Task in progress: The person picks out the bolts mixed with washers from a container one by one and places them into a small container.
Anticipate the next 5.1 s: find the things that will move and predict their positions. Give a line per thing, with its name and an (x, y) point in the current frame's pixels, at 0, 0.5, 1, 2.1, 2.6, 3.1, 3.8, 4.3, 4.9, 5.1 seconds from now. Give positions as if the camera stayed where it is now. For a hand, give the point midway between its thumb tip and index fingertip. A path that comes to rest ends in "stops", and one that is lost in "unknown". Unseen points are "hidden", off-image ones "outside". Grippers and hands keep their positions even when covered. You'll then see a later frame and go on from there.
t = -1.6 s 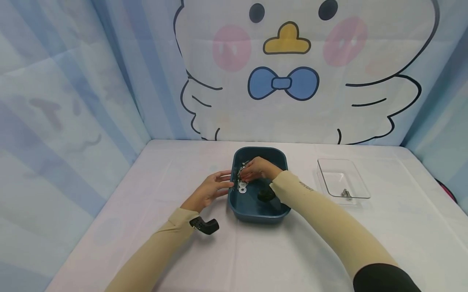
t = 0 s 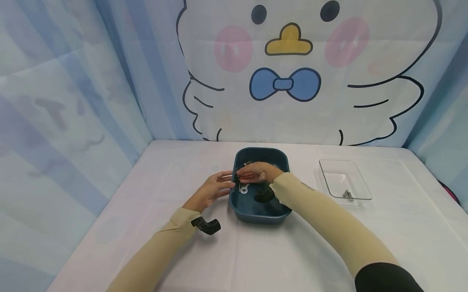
short silver bolt: hidden hidden (239, 174) (242, 167) (249, 166) (260, 167) (281, 171) (304, 171) (326, 173) (333, 172)
right hand: (239, 172) (239, 172) (242, 168) (245, 163) (251, 164) (261, 165) (281, 170) (303, 169) (327, 170) (333, 169)

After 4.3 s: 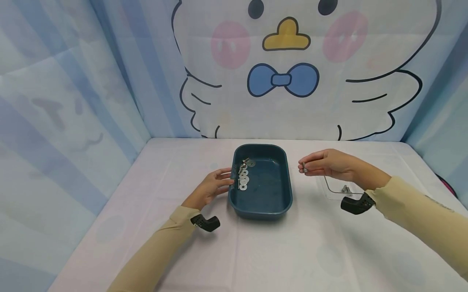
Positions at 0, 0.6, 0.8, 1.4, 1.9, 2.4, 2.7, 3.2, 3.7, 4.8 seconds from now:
short silver bolt: (302, 168) (325, 169) (332, 168) (341, 167) (338, 168) (330, 182) (330, 182) hidden hidden hidden
right hand: (302, 166) (326, 167) (332, 165) (340, 163) (338, 163) (336, 163) (337, 161) (338, 160) (328, 156) (266, 161)

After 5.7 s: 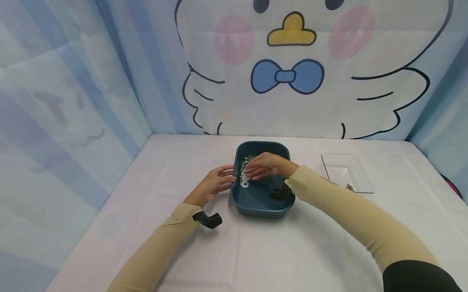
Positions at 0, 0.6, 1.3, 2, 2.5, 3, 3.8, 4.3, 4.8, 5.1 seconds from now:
long silver bolt: hidden (240, 180) (240, 180) (240, 180) (238, 178) (238, 176) (242, 164) (247, 157) (255, 154) (260, 153)
right hand: (248, 167) (244, 172) (243, 175) (241, 176) (240, 173) (239, 170) (243, 161) (248, 154) (256, 150) (260, 150)

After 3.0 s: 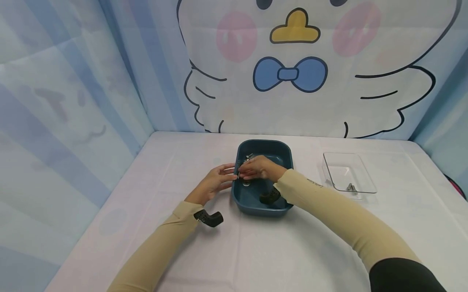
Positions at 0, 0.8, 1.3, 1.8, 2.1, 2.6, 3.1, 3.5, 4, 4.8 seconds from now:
long silver bolt: (240, 174) (243, 163) (249, 155) (257, 152) (262, 152) (272, 153) (287, 154) (306, 153) (326, 152) (348, 158)
right hand: (241, 169) (244, 159) (250, 152) (258, 149) (262, 149) (272, 151) (286, 153) (305, 151) (326, 149) (346, 153)

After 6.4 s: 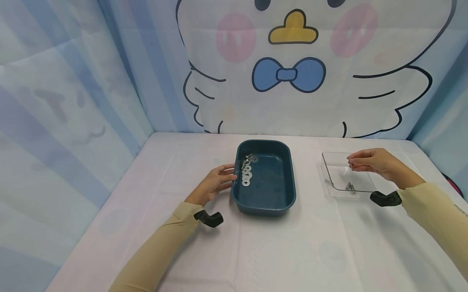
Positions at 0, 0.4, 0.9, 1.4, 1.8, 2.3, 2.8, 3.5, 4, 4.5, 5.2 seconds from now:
long silver bolt: (350, 164) (333, 182) stops
right hand: (346, 160) (347, 158) (346, 156) (344, 151) (334, 148) (303, 147) (274, 150) (251, 156) (248, 161) stops

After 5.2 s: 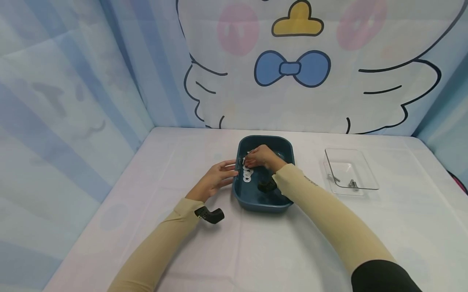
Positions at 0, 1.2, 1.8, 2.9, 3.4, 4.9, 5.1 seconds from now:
silver hex bolt: (244, 161) (242, 157) (244, 150) (249, 141) (258, 146) (299, 160) (309, 159)
right hand: (247, 157) (243, 154) (245, 147) (252, 138) (260, 143) (298, 159) (306, 158)

